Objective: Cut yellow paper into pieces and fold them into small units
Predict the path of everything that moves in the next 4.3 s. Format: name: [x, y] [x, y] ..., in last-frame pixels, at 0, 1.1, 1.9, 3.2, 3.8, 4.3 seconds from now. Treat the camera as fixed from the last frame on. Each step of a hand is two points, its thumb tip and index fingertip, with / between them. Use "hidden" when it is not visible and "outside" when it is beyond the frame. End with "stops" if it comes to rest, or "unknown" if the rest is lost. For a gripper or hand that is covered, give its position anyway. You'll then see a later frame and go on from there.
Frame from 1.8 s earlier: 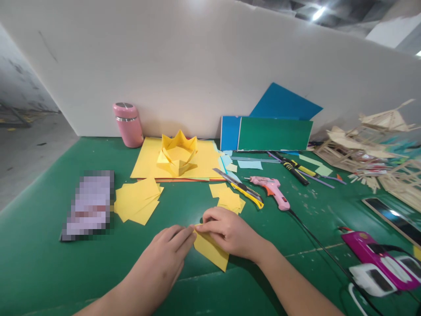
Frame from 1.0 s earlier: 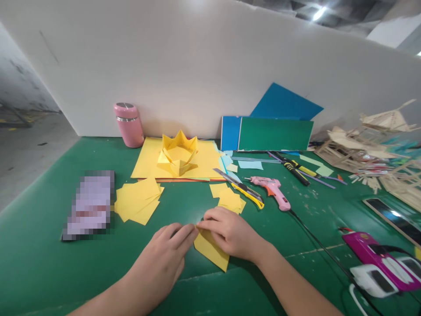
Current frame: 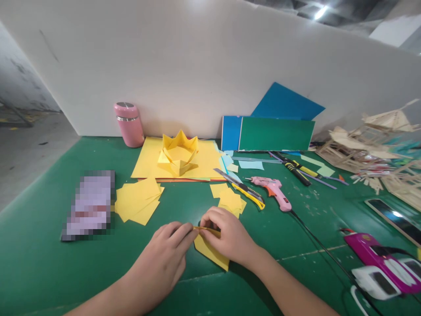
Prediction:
small folded yellow paper: [212, 248] [212, 249] [213, 248] [212, 248] [203, 231] [199, 231]
left hand: [177, 247]/[200, 237] [177, 247]/[198, 235] [176, 249]/[199, 237] [180, 247]/[199, 237] [179, 243]/[189, 238] [182, 238]/[193, 235]
right hand: [202, 228]/[204, 231] [203, 233]/[199, 235] [204, 233]/[203, 237] [207, 232]/[214, 241] [208, 222]/[206, 229] [197, 248]/[193, 233]

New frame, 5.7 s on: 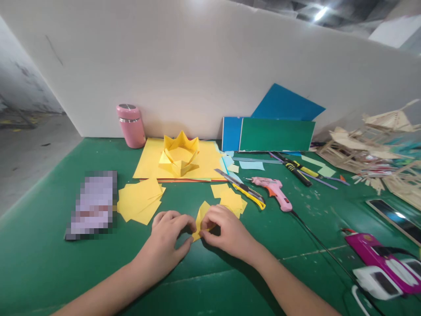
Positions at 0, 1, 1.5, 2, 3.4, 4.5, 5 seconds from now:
left hand: [186, 235]/[193, 233] [193, 237]/[196, 247] [185, 241]/[189, 255] [181, 239]/[193, 248] [178, 243]/[197, 250] [182, 244]/[208, 249] [195, 258]/[216, 251]
right hand: [203, 232]/[206, 234] [203, 230]/[206, 233] [202, 229]/[206, 232] [198, 230]/[205, 233] [202, 229]/[204, 230] [216, 207]/[208, 203] [211, 215]/[207, 214]

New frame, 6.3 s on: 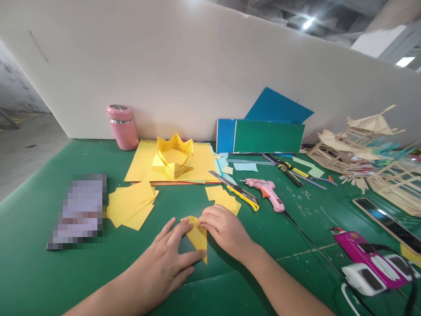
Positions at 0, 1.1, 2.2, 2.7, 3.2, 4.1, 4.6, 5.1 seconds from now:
small folded yellow paper: [197, 236] [198, 235] [198, 238] [198, 237] [200, 239] [200, 236] [192, 226] [191, 228]
left hand: [186, 258]/[205, 256] [188, 256]/[204, 256] [187, 258]/[204, 256] [189, 261]/[202, 244] [191, 261]/[202, 229] [188, 262]/[200, 232] [190, 248]/[192, 227] [176, 232]/[186, 237]
right hand: [202, 218]/[197, 228] [202, 215]/[201, 223] [198, 222]/[198, 232] [200, 225]/[198, 234] [201, 223]/[194, 225] [217, 216]/[203, 224] [199, 226]/[194, 229] [197, 230]/[196, 233]

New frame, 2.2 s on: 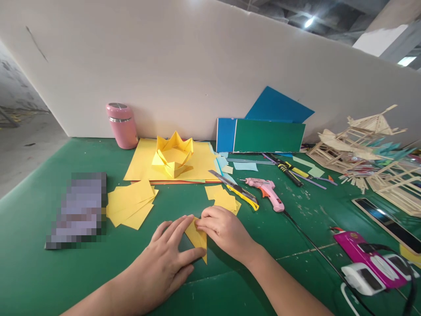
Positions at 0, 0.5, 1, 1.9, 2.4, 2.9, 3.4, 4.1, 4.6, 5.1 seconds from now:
small folded yellow paper: [197, 237] [198, 236] [199, 238] [200, 235] [192, 226] [191, 228] [191, 224] [191, 225] [191, 222] [191, 221]
left hand: [186, 257]/[203, 255] [189, 260]/[202, 244] [190, 261]/[201, 228] [188, 261]/[199, 231] [189, 248]/[191, 226] [175, 232]/[186, 236] [174, 233]/[187, 235] [180, 234]/[184, 240] [186, 233]/[183, 240] [184, 231]/[184, 238]
right hand: [198, 222]/[197, 232] [200, 224]/[198, 233] [201, 222]/[193, 224] [217, 216]/[202, 224] [199, 225]/[193, 228] [197, 229]/[196, 232] [195, 233]/[196, 236] [195, 238]/[197, 243] [198, 229]/[198, 238] [193, 228]/[196, 236]

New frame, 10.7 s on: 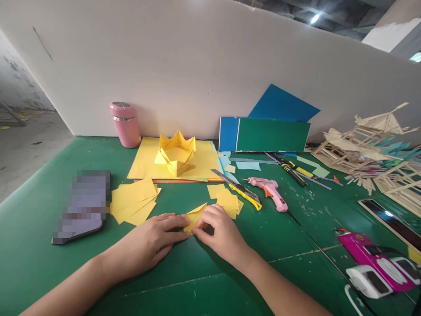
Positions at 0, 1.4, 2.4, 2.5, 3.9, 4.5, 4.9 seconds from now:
small folded yellow paper: [193, 219] [194, 224] [202, 233] [202, 232] [202, 231] [205, 236] [204, 237]
left hand: [170, 236]/[193, 238] [174, 237]/[190, 240] [185, 244]/[197, 237] [185, 244]/[197, 238] [191, 256]/[203, 244] [191, 256]/[201, 246] [191, 256]/[201, 247]
right hand: [196, 228]/[202, 235] [203, 230]/[198, 237] [206, 217]/[195, 218] [207, 217]/[196, 220] [201, 222]/[200, 225] [201, 221]/[199, 209] [203, 221]/[199, 211]

